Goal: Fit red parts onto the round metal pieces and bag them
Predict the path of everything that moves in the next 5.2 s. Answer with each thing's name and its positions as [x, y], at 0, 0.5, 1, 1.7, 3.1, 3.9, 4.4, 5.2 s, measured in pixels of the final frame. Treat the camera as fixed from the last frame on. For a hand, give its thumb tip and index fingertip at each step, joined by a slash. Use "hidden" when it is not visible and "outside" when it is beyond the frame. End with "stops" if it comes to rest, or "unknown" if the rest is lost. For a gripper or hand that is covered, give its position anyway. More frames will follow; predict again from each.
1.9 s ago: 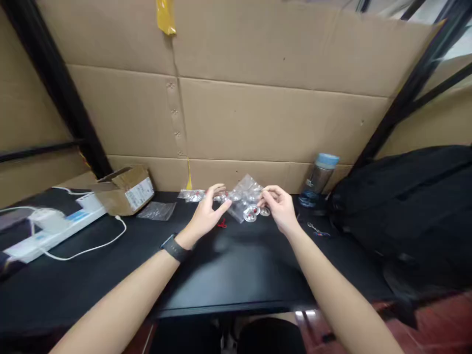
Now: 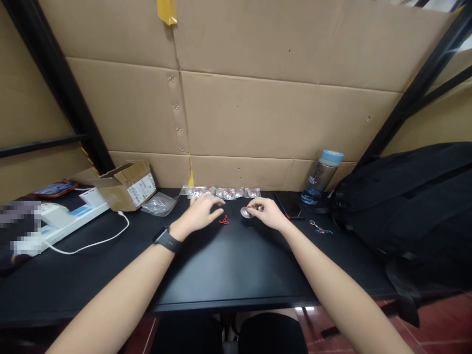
round metal piece: [246, 211] [240, 211] [241, 214] [256, 207] [274, 211] hidden hidden hidden
round metal piece: hidden hidden hidden hidden [242, 209] [267, 207] stops
small red part: hidden [234, 213] [236, 215] [227, 220] hidden hidden hidden hidden
left hand: [223, 210]/[224, 206] [235, 216]/[234, 217] [236, 217]/[233, 218] [227, 214]/[226, 219] [239, 213]/[241, 213] [226, 218]/[229, 219] [216, 209]/[216, 200] [215, 205]/[217, 197]
right hand: [248, 210]/[248, 211] [237, 217]/[239, 212] [237, 222]/[237, 210] [258, 214]/[256, 203] [238, 214]/[243, 199] [267, 207]/[264, 203] [267, 209]/[263, 207] [264, 213]/[261, 206]

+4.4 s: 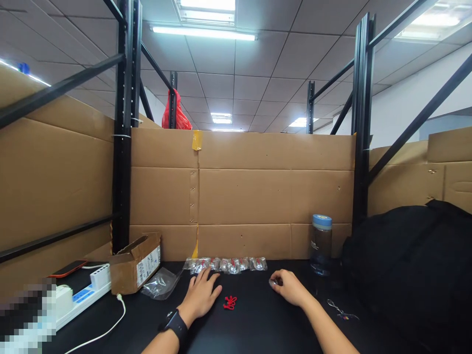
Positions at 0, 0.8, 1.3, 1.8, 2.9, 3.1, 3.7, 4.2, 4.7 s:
clear plastic bag: [225, 265] [225, 265] [224, 265] [248, 276] [243, 273] [244, 272] [243, 272] [243, 271] [243, 276]
left hand: [219, 287]/[219, 275] [218, 282]/[220, 271] [221, 273]/[226, 253] [239, 297]/[249, 267] [232, 271]/[226, 266] [234, 273]/[224, 273] [235, 274]/[223, 273] [240, 280]/[239, 276] [241, 282]/[241, 286]
right hand: [274, 285]/[271, 282] [273, 291]/[268, 280] [254, 289]/[250, 271] [249, 288]/[249, 266] [255, 270]/[251, 273] [252, 273]/[251, 276] [253, 274]/[254, 276] [254, 273]/[253, 274] [249, 281]/[253, 284]

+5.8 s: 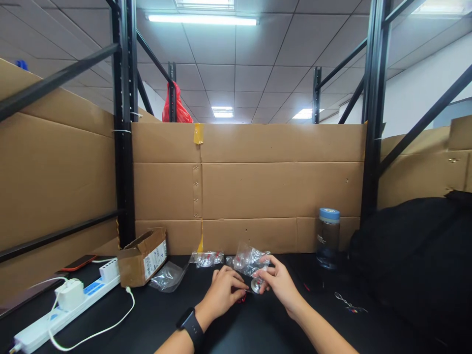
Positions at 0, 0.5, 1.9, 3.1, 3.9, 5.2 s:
clear plastic bag: [250, 261] [245, 277] [177, 275] [170, 274] stops
round metal piece: [257, 285] hidden [255, 286] [262, 296] [254, 286] [281, 276]
left hand: [248, 292]/[251, 290] [245, 273]/[247, 271] [185, 261]/[187, 260] [245, 291]/[249, 298] [254, 294]/[251, 299] [247, 296]/[254, 303]
right hand: [257, 270]/[261, 263] [248, 290]/[250, 278] [262, 284]/[259, 271] [265, 295]/[256, 285] [251, 284]/[250, 280] [284, 277]/[280, 278]

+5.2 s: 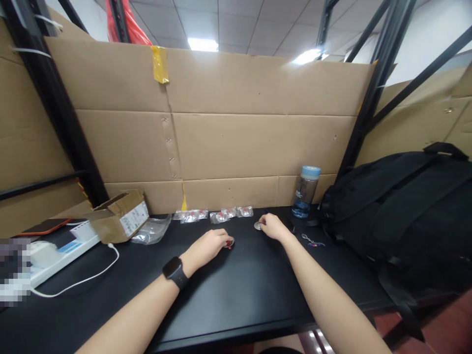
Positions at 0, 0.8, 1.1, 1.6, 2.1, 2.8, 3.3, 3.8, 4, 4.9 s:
clear plastic bag: [218, 216] [218, 216] [218, 216] [218, 216] [218, 216] [218, 216] [224, 230] [225, 232] [227, 230] [244, 226]
round metal piece: hidden [229, 228] [233, 230] [255, 219] [261, 226] [260, 227] [260, 228] [261, 228] hidden hidden
small red part: hidden hidden [228, 231] [221, 238] hidden hidden hidden hidden hidden hidden
left hand: [228, 242]/[234, 246] [229, 231]/[228, 234] [229, 232]/[231, 234] [219, 239]/[222, 239] [219, 229]/[222, 228] [220, 230]/[222, 225] [218, 223]/[225, 220] [217, 226]/[223, 220] [215, 226]/[220, 228] [222, 232]/[225, 233]
right hand: [262, 225]/[259, 226] [228, 244]/[227, 229] [231, 242]/[230, 224] [256, 228]/[252, 217] [264, 233]/[261, 226] [258, 233]/[256, 226] [241, 231]/[239, 218] [232, 242]/[227, 233] [236, 236]/[232, 232] [252, 216]/[249, 219]

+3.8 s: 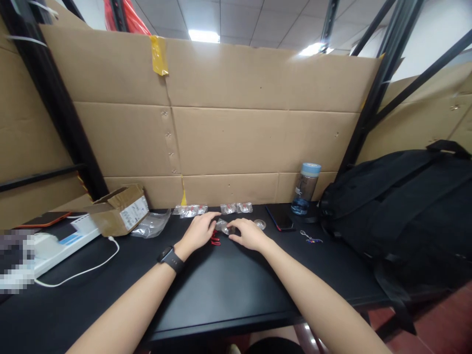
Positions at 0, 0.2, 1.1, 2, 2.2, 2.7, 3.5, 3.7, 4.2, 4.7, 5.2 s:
clear plastic bag: [224, 227] [226, 225] [242, 222] [228, 232] [227, 227] [225, 224] [228, 217] [226, 213] [160, 213] [155, 218] [151, 223]
left hand: [216, 221]/[222, 216] [215, 221]/[219, 223] [221, 226]/[224, 228] [226, 222]/[224, 211] [226, 224]/[219, 206] [222, 224]/[227, 208] [220, 226]/[228, 218] [223, 223]/[225, 223] [160, 204]/[161, 207] [170, 205]/[164, 216] [216, 223]/[219, 224]
right hand: [230, 237]/[226, 228] [235, 231]/[231, 227] [251, 212]/[248, 214] [242, 213]/[243, 208] [234, 221]/[237, 208] [235, 221]/[235, 218] [235, 225]/[234, 207] [237, 215]/[231, 212] [240, 220]/[238, 214] [238, 248]/[230, 230] [236, 241]/[230, 230]

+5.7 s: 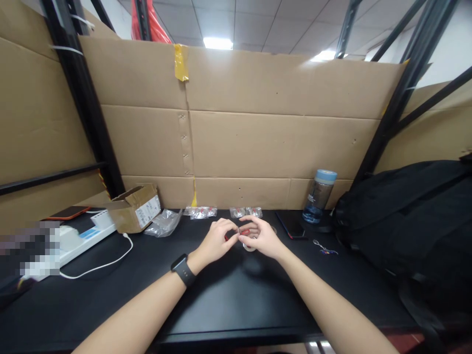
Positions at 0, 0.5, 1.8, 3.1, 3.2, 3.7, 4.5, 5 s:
clear plastic bag: [210, 211] [210, 211] [210, 211] [210, 211] [210, 211] [210, 211] [220, 217] [247, 249]
round metal piece: [245, 232] [266, 222] hidden hidden hidden hidden hidden hidden
round metal piece: [250, 247] [250, 247] [242, 242] [266, 228] [267, 228] [270, 231] hidden hidden
left hand: [239, 235]/[240, 236] [230, 235]/[231, 236] [238, 242]/[238, 245] [211, 225]/[210, 218] [211, 226]/[209, 218] [208, 227]/[204, 213] [215, 210]/[215, 208] [241, 230]/[240, 231]
right hand: [240, 239]/[240, 222] [266, 229]/[263, 221] [244, 242]/[240, 241] [268, 234]/[264, 226] [269, 234]/[265, 228] [273, 236]/[270, 229] [250, 230]/[247, 219] [245, 244]/[244, 240]

